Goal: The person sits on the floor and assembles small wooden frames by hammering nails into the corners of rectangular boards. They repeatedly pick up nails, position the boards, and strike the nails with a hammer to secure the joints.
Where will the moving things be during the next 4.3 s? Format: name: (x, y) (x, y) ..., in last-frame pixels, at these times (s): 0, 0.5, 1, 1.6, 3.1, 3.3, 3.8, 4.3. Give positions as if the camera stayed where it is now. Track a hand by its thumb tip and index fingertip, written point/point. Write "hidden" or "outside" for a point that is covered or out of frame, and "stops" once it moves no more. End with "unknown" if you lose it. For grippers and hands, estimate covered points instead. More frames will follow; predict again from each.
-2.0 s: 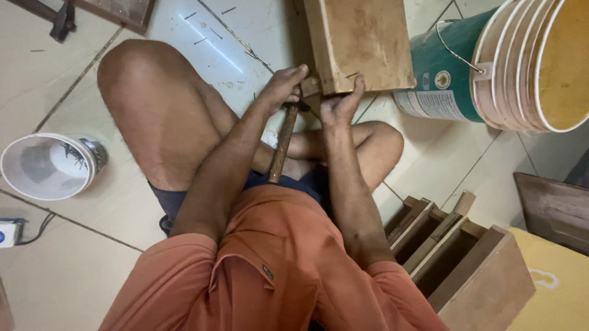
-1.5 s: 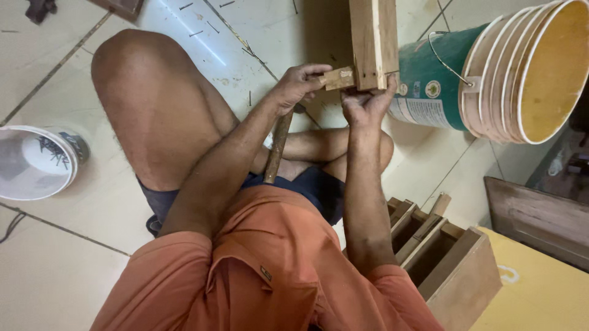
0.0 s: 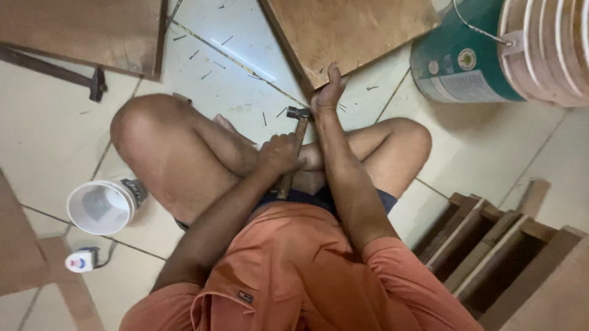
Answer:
square wooden frame with plywood top: (348, 35) (328, 26) (323, 24) (317, 23) (318, 19) (318, 23) (323, 20) (325, 16)
ball-peen hammer with wooden handle: (293, 150) (289, 130) (308, 93) (308, 88) (305, 74) (226, 129) (318, 94) (288, 128)
left hand: (303, 157)/(292, 141) (286, 136)/(288, 120) (292, 120)/(295, 109) (300, 121)/(298, 106) (285, 118)/(285, 112) (289, 125)/(287, 108) (297, 123)/(295, 125) (282, 150)/(277, 137)
right hand: (336, 55)/(341, 48) (342, 50)/(349, 38) (344, 50)/(347, 39) (344, 52)/(347, 41) (345, 56)/(347, 45) stops

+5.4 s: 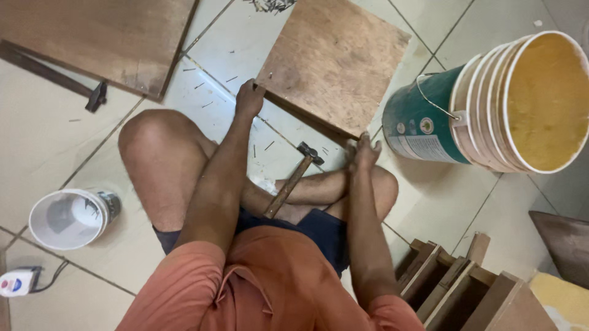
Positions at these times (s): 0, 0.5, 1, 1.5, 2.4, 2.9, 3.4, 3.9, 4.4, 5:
square wooden frame with plywood top: (333, 64) (347, 81) (355, 86) (358, 106) stops
large green and white bucket with yellow interior: (488, 109) (488, 109) (488, 109) (465, 178) (477, 232) (492, 231) (483, 226) (532, 188) (489, 146) (489, 146)
wooden leg block with dark marks: hidden hidden hidden hidden hidden hidden hidden (502, 223) (444, 241) (283, 183)
plain brown wooden leg block: hidden hidden hidden hidden hidden hidden hidden (531, 188) (454, 199) (278, 137)
left hand: (267, 76)/(257, 71) (300, 133)/(291, 129) (303, 139)/(290, 134) (286, 137)/(280, 135) (399, 184)/(423, 161) (394, 183)/(416, 157) (399, 180)/(422, 154) (449, 171)/(468, 127) (432, 162)/(429, 135) (278, 130)/(280, 134)
right hand: (365, 128)/(378, 131) (375, 127)/(370, 128) (372, 133)/(374, 126) (453, 182)/(453, 181) (423, 168)/(434, 169) (421, 142)/(436, 145) (440, 150)/(459, 149) (539, 225)/(515, 196) (481, 243)/(450, 200) (287, 179)/(310, 152)

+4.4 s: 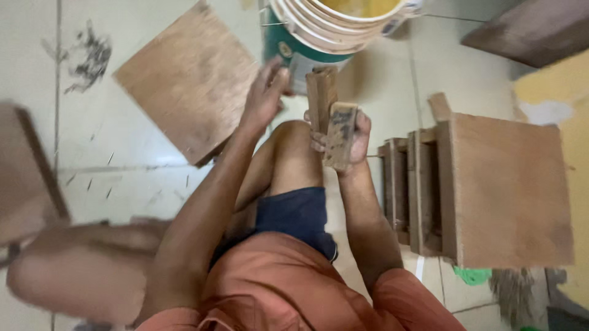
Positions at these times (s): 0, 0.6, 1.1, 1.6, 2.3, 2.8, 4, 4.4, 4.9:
square wooden frame with plywood top: (191, 83) (191, 83) (191, 83) (193, 95) (172, 77) (169, 85) (173, 93) (178, 98) (182, 98)
wooden leg block with dark marks: (340, 136) (212, 196) (218, 173) (188, 169) (196, 156) (189, 151) (196, 155) (193, 158) hidden
plain brown wooden leg block: (320, 97) (181, 165) (113, 161) stops
left hand: (286, 83)/(274, 63) (163, 162)/(177, 162) (217, 182)/(206, 170) (202, 176)/(191, 171) (196, 157)/(191, 153) (196, 151)/(177, 131) (197, 139)/(195, 133) (189, 141)/(188, 132) (188, 135)/(171, 126)
right hand: (362, 113)/(318, 100) (209, 192)/(214, 155) (222, 177)/(227, 152) (215, 120)/(215, 122) (200, 99)/(205, 105) (209, 115)/(196, 118) (209, 122)/(200, 118) (194, 123)/(191, 126) (196, 125)/(193, 122)

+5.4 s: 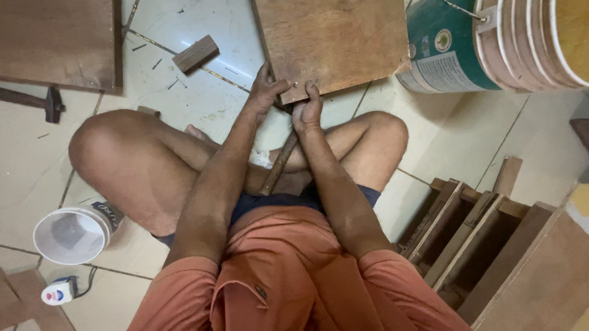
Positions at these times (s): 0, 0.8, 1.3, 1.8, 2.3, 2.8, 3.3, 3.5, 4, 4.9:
square wooden frame with plywood top: (331, 44) (331, 41) (329, 37) (331, 49) (324, 56) (322, 55) (318, 55) (317, 57) stops
ball-peen hammer with wooden handle: (283, 158) (283, 158) (283, 158) (283, 158) (283, 158) (263, 169) (274, 123) (285, 122) (255, 104) (155, 179)
left hand: (295, 76)/(280, 51) (290, 77)/(289, 51) (293, 76)/(288, 50) (296, 76)/(275, 57) (290, 142)/(275, 117) (253, 182)/(251, 159) (262, 148)/(256, 130) (274, 138)/(269, 118) (253, 150)/(255, 130) (232, 171)/(238, 144)
right hand: (312, 68)/(303, 58) (313, 71)/(307, 60) (313, 72)/(307, 62) (310, 73)/(317, 60) (308, 74)/(314, 64) (306, 76)/(310, 66) (303, 79)/(309, 70) stops

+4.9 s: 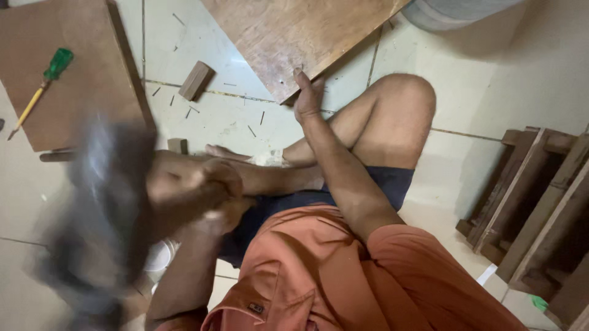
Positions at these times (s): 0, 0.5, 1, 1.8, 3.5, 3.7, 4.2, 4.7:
square wooden frame with plywood top: (302, 37) (301, 37) (298, 28) (306, 15) hidden outside outside outside
ball-peen hammer with wooden handle: (147, 207) (193, 185) (264, 119) (254, 139) (290, 151) (285, 157) stops
left hand: (227, 181)/(230, 153) (243, 167)/(244, 142) (257, 149)/(254, 133) (270, 163)/(268, 152) (301, 167)/(293, 156) (277, 84)/(238, 59) (271, 71)/(244, 52) (272, 69)/(242, 43)

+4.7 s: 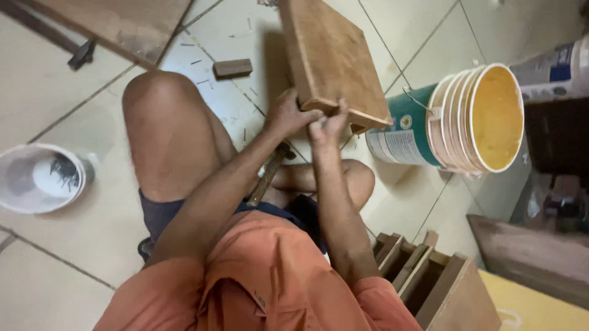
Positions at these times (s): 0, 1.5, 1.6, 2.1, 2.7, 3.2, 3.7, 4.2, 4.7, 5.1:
square wooden frame with plywood top: (333, 63) (341, 70) (338, 70) (339, 71) (315, 97) (339, 77) (339, 78) (346, 79) (343, 85) (343, 84)
wooden leg block with dark marks: hidden (350, 140) (349, 142) (333, 143) hidden hidden hidden hidden hidden hidden
plain brown wooden leg block: (232, 69) (232, 69) (232, 69) (232, 69) (232, 69) (232, 69) (244, 67) (283, 85) (288, 116) (284, 108)
left hand: (323, 114)/(309, 87) (334, 147)/(334, 119) (317, 124)/(312, 104) (342, 29)/(339, 19) (289, 123)/(287, 107) (321, 126)/(319, 121) (253, 70)/(248, 50) (294, 90)/(299, 80) (300, 122)/(293, 105) (303, 116)/(296, 97)
right hand: (346, 93)/(336, 83) (374, 140)/(357, 130) (370, 144)/(352, 133) (358, 150)/(342, 136) (373, 153)/(364, 144) (326, 132)/(316, 125) (333, 109)/(324, 109) (340, 104)/(336, 105) (329, 103)/(329, 103) (329, 107)/(328, 106)

